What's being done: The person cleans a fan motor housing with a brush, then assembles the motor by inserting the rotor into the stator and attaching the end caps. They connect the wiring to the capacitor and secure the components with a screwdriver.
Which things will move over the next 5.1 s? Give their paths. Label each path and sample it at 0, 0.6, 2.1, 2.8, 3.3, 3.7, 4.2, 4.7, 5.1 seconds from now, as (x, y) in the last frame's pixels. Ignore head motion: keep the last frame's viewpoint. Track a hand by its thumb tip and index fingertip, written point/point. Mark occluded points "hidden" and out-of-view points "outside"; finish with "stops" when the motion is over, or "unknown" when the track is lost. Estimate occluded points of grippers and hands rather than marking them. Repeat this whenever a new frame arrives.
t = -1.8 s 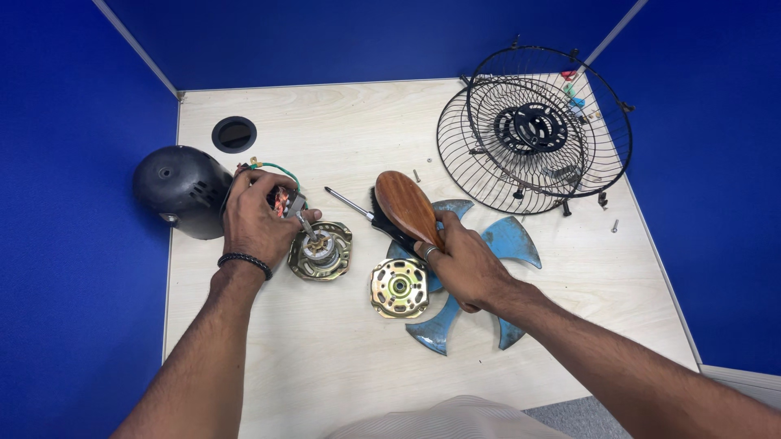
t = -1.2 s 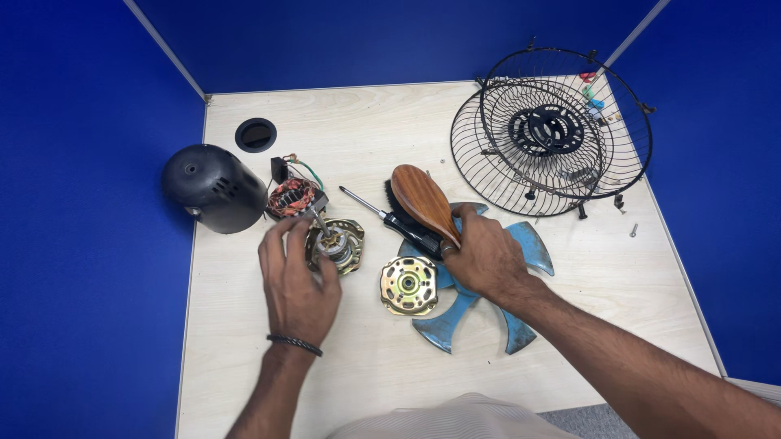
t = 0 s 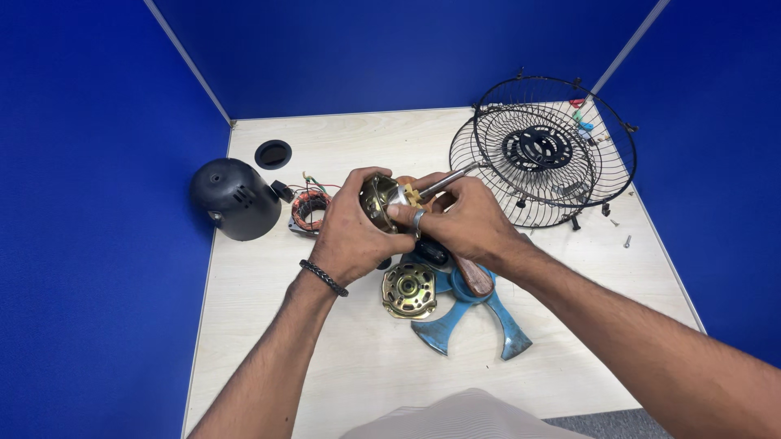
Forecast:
wooden brush with black bristles: (461, 259) (461, 259) (461, 259) (428, 208) (470, 175) (437, 183) (425, 176) (420, 196) (455, 187)
brass motor end cap (deep housing): (383, 202) (349, 210) (331, 244) (344, 236) (354, 218) (365, 191) (366, 186) (368, 160) (379, 205)
rotor with steel shaft: (412, 195) (437, 175) (376, 231) (375, 159) stops
left hand: (407, 246)/(383, 176) (352, 209)/(355, 165) (300, 221)/(328, 206) (315, 212)/(347, 204) (327, 190)/(360, 186) (349, 155)/(394, 161) (349, 131)/(391, 152) (341, 123)/(386, 146) (369, 154)/(405, 192)
right hand: (400, 217)/(418, 200) (430, 199)/(418, 167) (380, 241)/(385, 234) (434, 245)/(444, 206) (468, 210)/(492, 167) (442, 229)/(437, 176) (420, 207)/(420, 161) (446, 228)/(426, 186) (493, 216)/(452, 182)

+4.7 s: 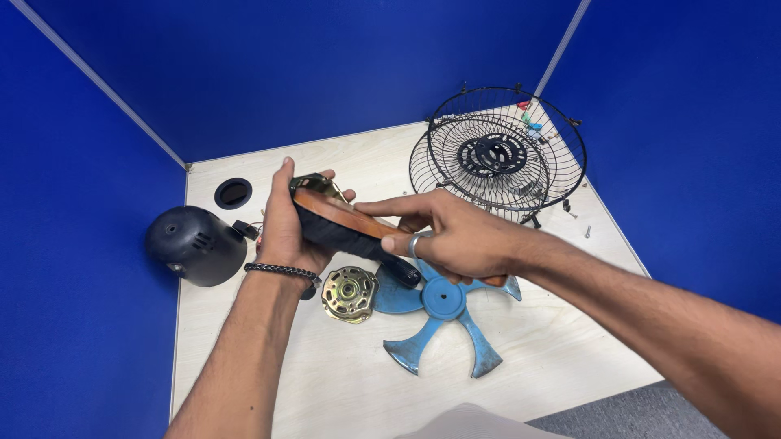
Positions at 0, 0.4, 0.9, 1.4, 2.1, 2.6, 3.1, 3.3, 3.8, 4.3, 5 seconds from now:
wooden brush with black bristles: (351, 226) (388, 210) (385, 221) (385, 213) (347, 202) (343, 209) (362, 248) (371, 251) (375, 227) (372, 202) (349, 221)
brass motor end cap (deep housing): (317, 191) (336, 233) (339, 210) (331, 173) (303, 171) (302, 166) (316, 228) (322, 234) (320, 231) (337, 224) (324, 230)
left hand: (282, 161)/(333, 176) (316, 186)/(360, 216) (326, 172)/(347, 180) (310, 148)/(337, 141) (279, 148)/(325, 149) (282, 136)/(332, 154) (309, 190)/(337, 211) (323, 197)/(346, 214) (302, 194)/(337, 208) (303, 199)/(349, 200) (302, 200)/(343, 189)
right hand: (396, 247)/(375, 209) (442, 228)/(400, 201) (421, 246)/(396, 210) (414, 213)/(388, 204) (369, 230)/(366, 191) (386, 255)/(345, 185) (454, 248)/(364, 241) (456, 241)/(376, 238) (400, 251)/(380, 215) (394, 239)/(386, 192) (373, 239)/(361, 208)

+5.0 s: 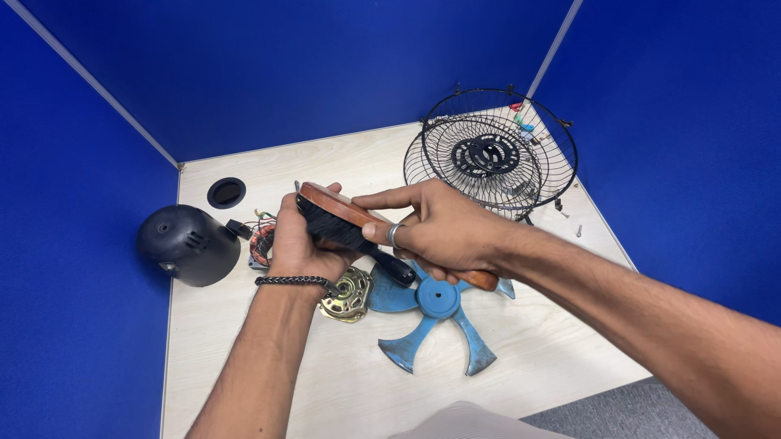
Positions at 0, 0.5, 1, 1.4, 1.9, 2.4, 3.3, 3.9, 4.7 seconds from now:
wooden brush with black bristles: (345, 219) (358, 239) (376, 252) (370, 233) (368, 206) (341, 211) (378, 235) (362, 227) (384, 237)
brass motor end cap (deep housing): (320, 229) (325, 209) (316, 238) (316, 230) (334, 210) (320, 215) (323, 229) (324, 225) (340, 195)
left hand: (298, 199)/(339, 189) (305, 194)/(352, 192) (308, 204)/(349, 213) (296, 198)/(335, 202) (305, 184)/(340, 181) (288, 185)/(324, 174) (303, 200)/(333, 204) (305, 189)/(319, 205) (343, 169)/(349, 163)
right hand: (369, 237)/(357, 206) (393, 255)/(371, 220) (406, 278)/(373, 237) (406, 258)/(381, 224) (380, 238)/(385, 196) (353, 227)/(358, 193) (403, 263)/(385, 224) (409, 268)/(377, 218) (398, 256)/(383, 229)

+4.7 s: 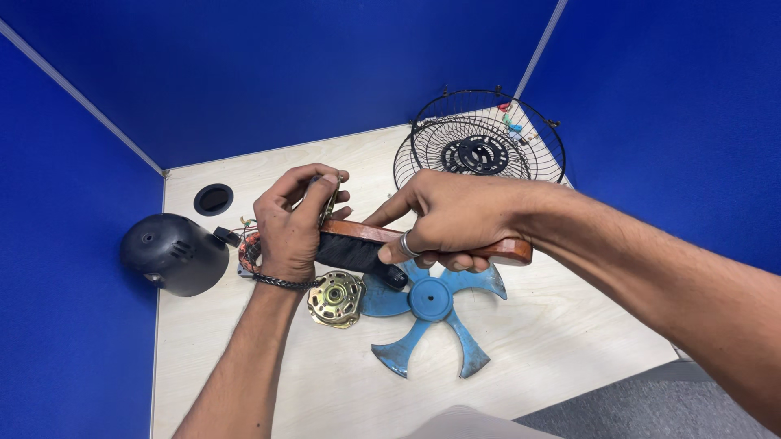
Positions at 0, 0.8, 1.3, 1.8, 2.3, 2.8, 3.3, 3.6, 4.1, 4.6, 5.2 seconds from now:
wooden brush with black bristles: (372, 243) (344, 233) (352, 242) (372, 258) (385, 253) (378, 189) (392, 227) (393, 250) (408, 236) (392, 220) (416, 235)
brass motor end cap (deep housing): (328, 201) (307, 189) (309, 202) (314, 220) (312, 231) (312, 221) (262, 261) (226, 314) (295, 299) (293, 284) (279, 315)
brass motor end cap: (336, 299) (336, 299) (336, 299) (336, 299) (336, 299) (336, 299) (336, 299) (336, 299) (336, 299) (336, 299) (312, 297)
left hand: (330, 175)/(336, 169) (277, 177)/(320, 172) (286, 178)/(321, 180) (293, 188)/(324, 198) (296, 198)/(321, 206) (278, 198)/(323, 189) (215, 236)/(275, 218) (175, 294)/(238, 264) (267, 269)/(300, 264) (292, 279)/(297, 270) (277, 311)/(271, 308)
right hand: (386, 262)/(372, 234) (386, 238)/(347, 236) (392, 257)/(358, 241) (415, 277)/(376, 244) (423, 280)/(387, 238) (391, 233)/(396, 168) (426, 263)/(428, 211) (428, 285)/(420, 241) (447, 268)/(439, 246) (409, 271)/(397, 220) (330, 337)/(319, 278)

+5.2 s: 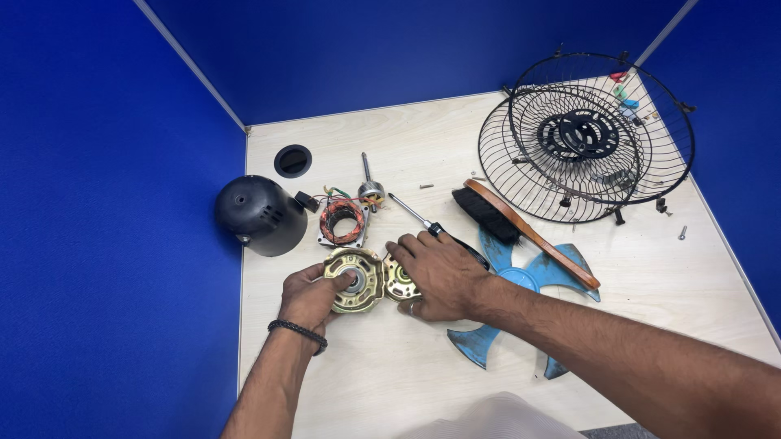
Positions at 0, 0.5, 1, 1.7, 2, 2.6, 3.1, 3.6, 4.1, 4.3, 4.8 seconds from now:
brass motor end cap (deep housing): (353, 279) (356, 288) (382, 289) (396, 291) (399, 293) (389, 289) (390, 307) (388, 303) (375, 289) (359, 279) (391, 221)
brass motor end cap: (400, 276) (420, 253) (429, 258) (423, 253) (425, 253) (429, 249) (425, 259) (429, 254) stops
rotor with steel shaft: (371, 191) (371, 191) (371, 191) (371, 191) (371, 191) (371, 191) (371, 191) (371, 191) (355, 185) (374, 179) (428, 206)
left hand: (352, 275)/(344, 269) (357, 281)/(353, 267) (374, 288)/(380, 259) (383, 297)/(390, 259) (388, 292)/(384, 256) (374, 288)/(383, 256) (370, 280)/(362, 265) (388, 327)/(376, 273) (359, 276)/(365, 264) (345, 256)/(367, 243) (382, 230)/(375, 196)
right hand: (404, 310)/(396, 247) (410, 250)/(429, 253) (451, 263)/(448, 242) (433, 279)/(434, 216) (446, 283)/(429, 229) (463, 272)/(456, 255) (448, 254)/(439, 226) (370, 222)/(366, 180) (359, 181)/(363, 196) (385, 186)/(384, 187) (429, 227)/(427, 194)

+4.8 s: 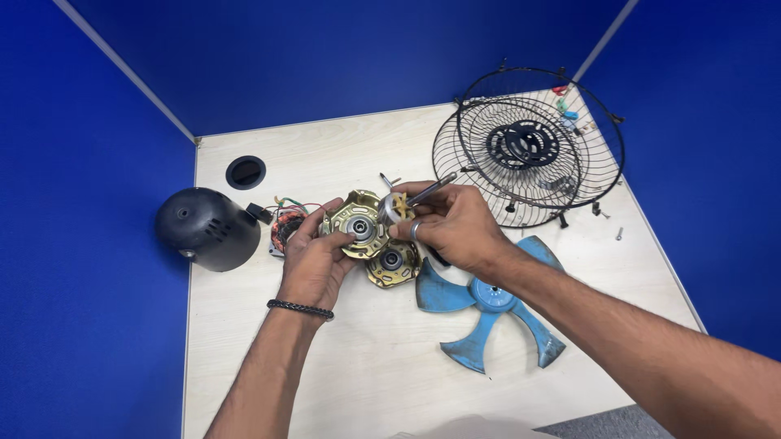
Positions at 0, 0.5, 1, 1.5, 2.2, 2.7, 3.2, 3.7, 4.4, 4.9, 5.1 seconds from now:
stator with copper windings: (288, 229) (288, 229) (288, 229) (288, 229) (288, 229) (288, 229) (288, 229) (288, 229) (298, 203) (288, 173) (304, 178)
brass motor end cap (deep housing): (359, 227) (381, 212) (372, 224) (366, 235) (354, 288) (367, 304) (377, 309) (372, 307) stops
rotor with steel shaft: (395, 209) (410, 206) (388, 217) (376, 230) (352, 285) (368, 299) (382, 304) (374, 302) stops
left hand: (349, 237)/(342, 202) (381, 229)/(361, 195) (370, 238)/(372, 218) (360, 247)/(367, 228) (335, 268)/(351, 273) (364, 284)/(347, 284) (372, 291)/(356, 283) (334, 262)/(270, 250) (325, 216)/(286, 205) (241, 144)/(313, 167) (257, 147)/(338, 178)
right hand: (397, 232)/(394, 199) (410, 239)/(406, 193) (391, 245)/(392, 202) (372, 255)/(391, 219) (395, 288)/(406, 248) (401, 322)/(399, 275) (381, 325)/(389, 282) (379, 327)/(383, 284) (387, 239)/(372, 213) (372, 191)/(357, 172) (384, 194)/(358, 171)

